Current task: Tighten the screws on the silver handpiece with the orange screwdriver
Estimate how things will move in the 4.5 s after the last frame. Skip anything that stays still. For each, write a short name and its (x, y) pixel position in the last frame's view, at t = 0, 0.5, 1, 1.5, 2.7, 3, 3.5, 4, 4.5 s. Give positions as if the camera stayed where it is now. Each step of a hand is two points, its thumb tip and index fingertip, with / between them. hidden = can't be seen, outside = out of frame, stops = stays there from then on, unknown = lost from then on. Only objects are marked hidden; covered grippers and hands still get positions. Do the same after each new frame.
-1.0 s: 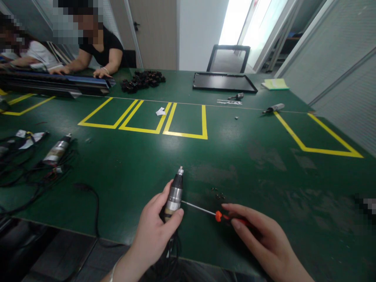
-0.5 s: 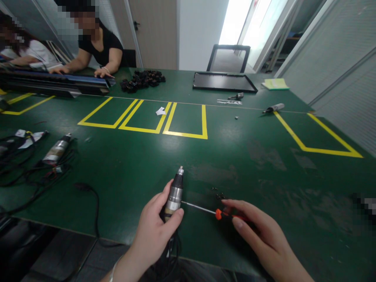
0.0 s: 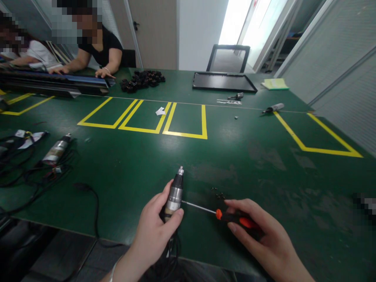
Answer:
right hand: (231, 219)/(226, 204) (227, 220)/(218, 211) (234, 217)/(228, 206) (230, 219)/(226, 213) (234, 214)/(221, 210) (231, 219)/(223, 211) (228, 218)/(217, 207) (233, 218)/(224, 204) (228, 219)/(222, 208)

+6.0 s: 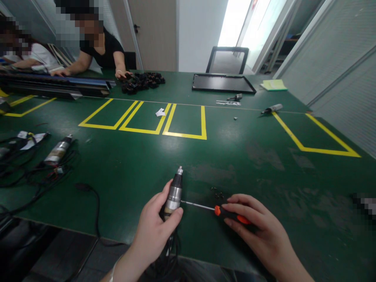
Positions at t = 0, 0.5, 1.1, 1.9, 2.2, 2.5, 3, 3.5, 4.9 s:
right hand: (228, 215)/(221, 208) (232, 215)/(220, 209) (227, 219)/(221, 209) (229, 217)/(218, 208) (230, 217)/(219, 202) (235, 215)/(231, 187) (229, 218)/(219, 209) (233, 215)/(223, 204) (229, 221)/(225, 212)

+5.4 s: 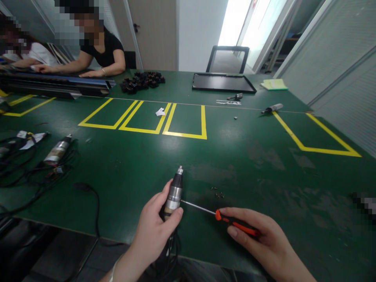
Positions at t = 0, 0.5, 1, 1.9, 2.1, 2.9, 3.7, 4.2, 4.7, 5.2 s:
right hand: (226, 226)/(218, 213) (228, 221)/(222, 209) (232, 216)/(223, 210) (228, 220)/(220, 210) (229, 221)/(220, 211) (233, 217)/(219, 207) (229, 216)/(220, 210) (225, 222)/(218, 210) (227, 221)/(219, 209) (224, 218)/(217, 210)

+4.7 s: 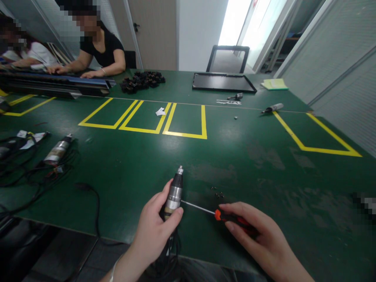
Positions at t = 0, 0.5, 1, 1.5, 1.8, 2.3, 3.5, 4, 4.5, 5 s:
right hand: (227, 221)/(219, 209) (224, 218)/(217, 209) (232, 218)/(222, 204) (231, 219)/(222, 206) (233, 218)/(225, 205) (229, 218)/(218, 208) (226, 221)/(223, 211) (233, 214)/(230, 205) (235, 211)/(222, 207) (231, 218)/(226, 205)

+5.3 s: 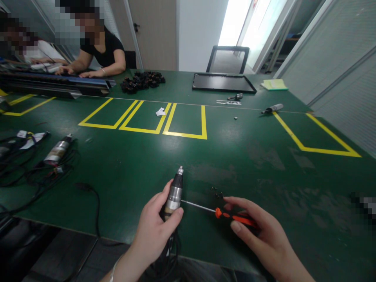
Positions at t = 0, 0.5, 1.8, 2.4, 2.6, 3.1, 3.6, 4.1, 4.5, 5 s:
right hand: (230, 218)/(224, 200) (230, 220)/(226, 204) (231, 220)/(222, 205) (232, 216)/(224, 210) (231, 219)/(227, 209) (227, 218)/(218, 210) (230, 217)/(221, 207) (227, 222)/(224, 210) (234, 214)/(227, 200) (232, 219)/(227, 206)

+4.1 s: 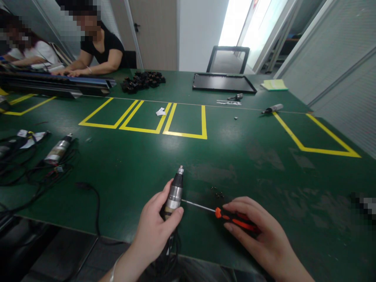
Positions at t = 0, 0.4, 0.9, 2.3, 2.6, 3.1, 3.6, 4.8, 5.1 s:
right hand: (227, 221)/(224, 210) (234, 214)/(227, 200) (232, 218)/(227, 206) (231, 219)/(225, 207) (232, 213)/(220, 204) (230, 217)/(222, 207) (231, 210)/(221, 204) (231, 219)/(226, 198) (228, 220)/(222, 208)

